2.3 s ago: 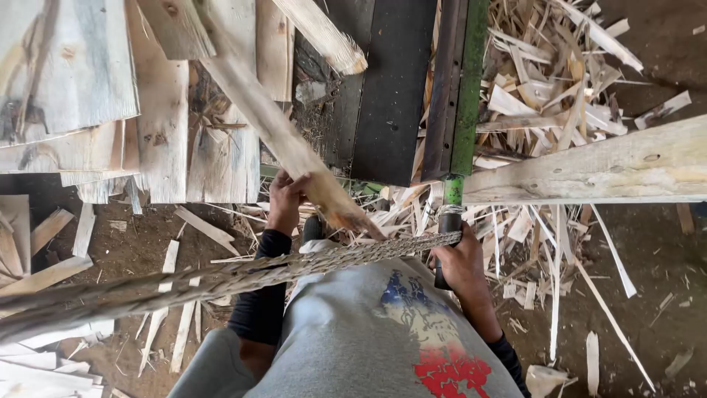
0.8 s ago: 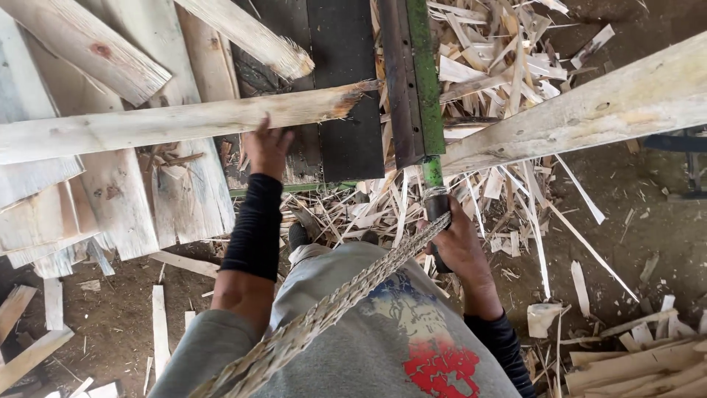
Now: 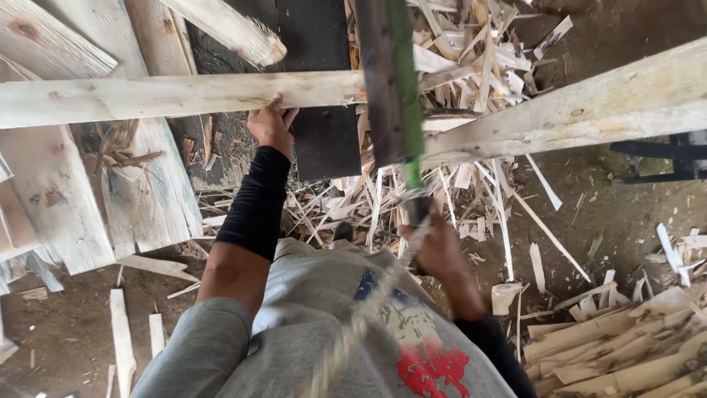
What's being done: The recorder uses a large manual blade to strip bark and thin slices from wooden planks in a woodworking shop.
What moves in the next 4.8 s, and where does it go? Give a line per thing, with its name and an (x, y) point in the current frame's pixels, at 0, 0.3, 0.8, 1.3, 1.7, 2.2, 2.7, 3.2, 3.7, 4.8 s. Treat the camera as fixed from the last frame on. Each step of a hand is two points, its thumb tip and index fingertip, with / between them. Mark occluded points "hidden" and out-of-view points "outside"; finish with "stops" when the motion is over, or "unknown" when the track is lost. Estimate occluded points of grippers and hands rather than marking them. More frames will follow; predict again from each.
green lever blade with black handle: (391, 83) (373, 82) (386, 50) (389, 44) (392, 33) (398, 45) (374, 58) (373, 57) (392, 18) outside
long pale wood strip with small knots: (166, 96) (154, 93) (239, 50) (182, 97) (178, 102) (118, 121) (107, 49) (122, 54) (49, 102) outside
left hand: (276, 95)/(271, 94) (273, 96)/(266, 91) (259, 161)/(258, 167) (116, 177)/(109, 184) (184, 115)/(206, 113) (114, 135)/(116, 133) (84, 59)/(83, 48) (108, 68)/(110, 58) (66, 110)/(70, 101) (78, 218)/(34, 204)
right hand: (399, 225)/(406, 203) (375, 220)/(387, 205) (391, 227)/(398, 208) (398, 217)/(408, 203) (401, 217)/(414, 204) (410, 219)/(419, 204) (395, 221)/(406, 204) (381, 216)/(392, 204) (428, 206)/(422, 195) (267, 204)/(270, 179)

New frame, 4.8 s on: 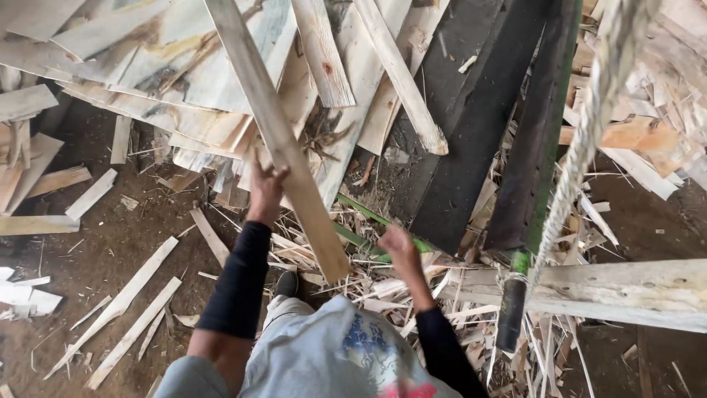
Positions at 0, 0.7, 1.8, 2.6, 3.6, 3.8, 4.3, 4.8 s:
green lever blade with black handle: (538, 133) (538, 133) (538, 133) (507, 202) (509, 189) (508, 190) (495, 197) (485, 189)
long pale wood strip with small knots: (267, 116) (261, 140) stops
long pale wood strip: (395, 66) (380, 37) (322, 129) (346, 128) (403, 149) (360, 178) (343, 132) (347, 130)
left hand: (285, 169)/(260, 146) (229, 215)/(226, 204) (377, 149)/(369, 140) (379, 139)/(378, 140) (364, 165)/(366, 156) (354, 172)/(361, 160) (346, 125)/(350, 119) (351, 123)/(358, 121)
right hand: (379, 240)/(387, 225) (435, 141)/(438, 147) (507, 288)/(490, 274) (497, 301)/(490, 298) (474, 316)/(487, 302) (473, 304)/(487, 299) (459, 314)/(478, 303) (448, 299)/(465, 292)

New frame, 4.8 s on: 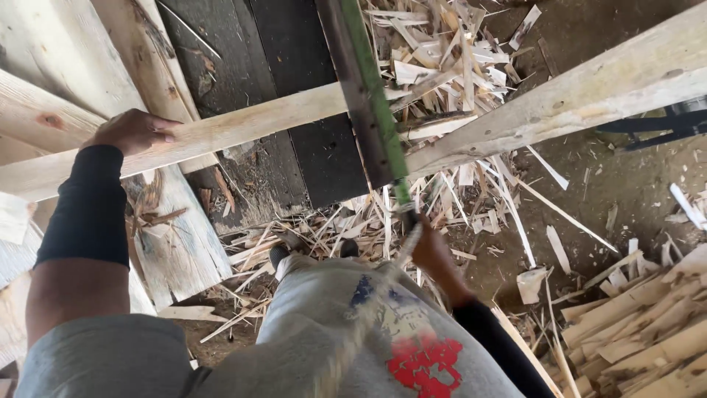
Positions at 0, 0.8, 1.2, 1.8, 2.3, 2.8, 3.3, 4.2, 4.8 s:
green lever blade with black handle: (365, 94) (372, 94) (366, 85) (350, 63) (325, 11) stops
long pale wood strip with small knots: (13, 218) (13, 218) (13, 218) (13, 218) (13, 218) outside outside outside outside
long pale wood strip: (182, 142) (189, 137) (197, 144) (104, 126) (125, 262) outside outside outside (53, 183)
left hand: (172, 142)/(178, 129) (177, 137)/(176, 129) (179, 146)/(175, 140) (85, 151)/(88, 138) (161, 266)/(147, 259) outside outside (74, 273)/(45, 254) (124, 251)/(97, 221)
right hand: (406, 237)/(416, 216) (412, 236)/(417, 216) (408, 245)/(422, 230) (404, 228)/(416, 221) (311, 284)/(307, 267) (97, 258)/(101, 230) (79, 220)/(92, 202) (153, 298)/(144, 249) (229, 250)/(222, 228)

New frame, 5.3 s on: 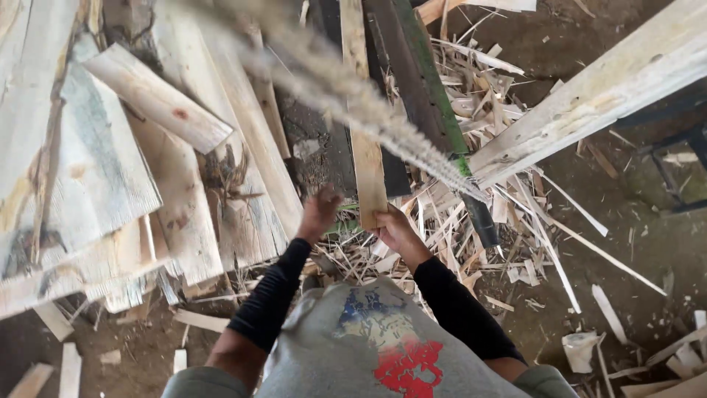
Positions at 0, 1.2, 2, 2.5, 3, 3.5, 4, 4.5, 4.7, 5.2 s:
green lever blade with black handle: (423, 83) (431, 90) (432, 97) (425, 106) (432, 108) (429, 103) (432, 113) (438, 119) (382, 9) (382, 9)
long pale wood strip with small knots: (360, 94) (395, 91) (393, 103) (393, 106) (394, 112) (391, 112) (390, 119) (392, 139) (376, 123) (361, 144)
thin wood sliver: hidden hidden hidden hidden hidden hidden hidden (430, 117) (430, 117) (397, 167)
left hand: (341, 199)/(335, 188) (397, 171)/(386, 147) (389, 176)/(381, 152) (391, 170)/(382, 145) (390, 171)/(381, 146) (389, 172)/(379, 147) (393, 181)/(383, 161) (390, 203)/(392, 205) (376, 216)/(372, 211) (374, 231)/(374, 233)
right hand: (377, 209)/(370, 201) (471, 224)/(475, 196) (467, 220)/(478, 187) (464, 230)/(466, 201) (468, 228)/(469, 200) (464, 232)/(472, 209) (455, 241)/(458, 221) (453, 224)/(449, 215) (468, 211)/(456, 214) (390, 221)/(387, 221)

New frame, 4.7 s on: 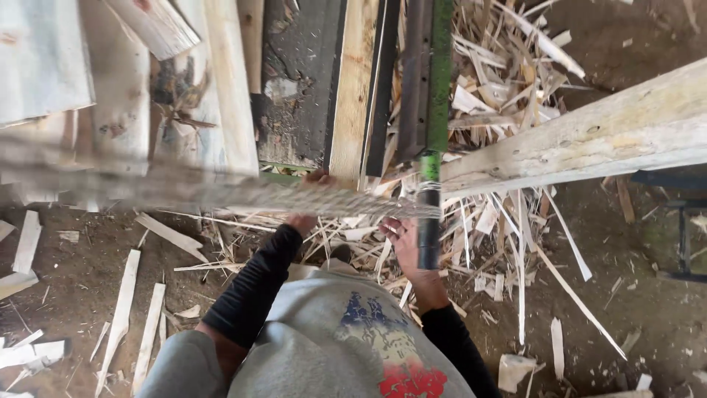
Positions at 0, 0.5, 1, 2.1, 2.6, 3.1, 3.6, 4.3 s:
long pale wood strip with small knots: (355, 83) (325, 94) (260, 73) (221, 34) outside hidden hidden hidden
long pale wood strip: (232, 80) (232, 80) (232, 80) (232, 80) outside hidden hidden hidden
short wood piece with red knot: (157, 20) (157, 20) (157, 20) (157, 20) (157, 20) (157, 20) outside (178, 18)
thin wood sliver: (374, 83) (330, 138) (277, 84) hidden hidden hidden hidden hidden
left hand: (325, 187)/(327, 181) (306, 201)/(308, 203) (261, 179)/(267, 182) (244, 151)/(235, 145) (141, 128)/(155, 129) outside (145, 178)/(158, 167) (188, 123)/(194, 115)
right hand: (418, 220)/(406, 219) (338, 198)/(334, 196) (311, 222)/(310, 217) (260, 171)/(264, 157) (272, 186)/(275, 182) (207, 156)/(211, 146) (254, 61)/(266, 25) (248, 105)/(255, 97)

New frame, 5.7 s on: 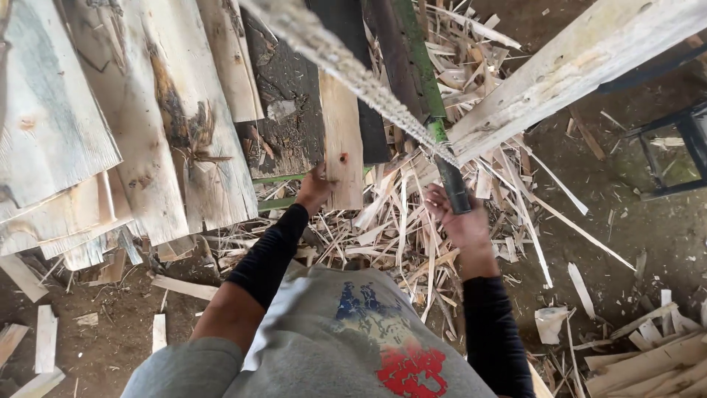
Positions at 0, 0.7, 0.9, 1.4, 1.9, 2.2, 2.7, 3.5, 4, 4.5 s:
green lever blade with black handle: (409, 64) (404, 66) (399, 74) (420, 72) (395, 86) (398, 80) (407, 69) (400, 83) (391, 93) (380, 95)
short wood piece with red knot: (341, 135) (361, 82) (364, 82) (364, 86) (349, 87) (341, 74) (350, 68) (364, 82) (361, 88) (354, 81)
left hand: (341, 183)/(335, 167) (361, 137)/(351, 129) (360, 134)/(351, 126) (355, 132)/(348, 126) (344, 143)/(334, 136) (350, 138)/(326, 120) (343, 122)/(342, 123) (355, 132)/(341, 108) (349, 131)/(340, 109) (348, 125)/(339, 109)
right hand: (460, 182)/(441, 177) (438, 190)/(444, 165) (427, 198)/(435, 176) (453, 176)/(458, 162) (420, 206)/(428, 186) (435, 204)/(439, 182) (432, 200)/(438, 183) (439, 204)/(443, 180) (427, 213)/(436, 186) (403, 218)/(414, 192)

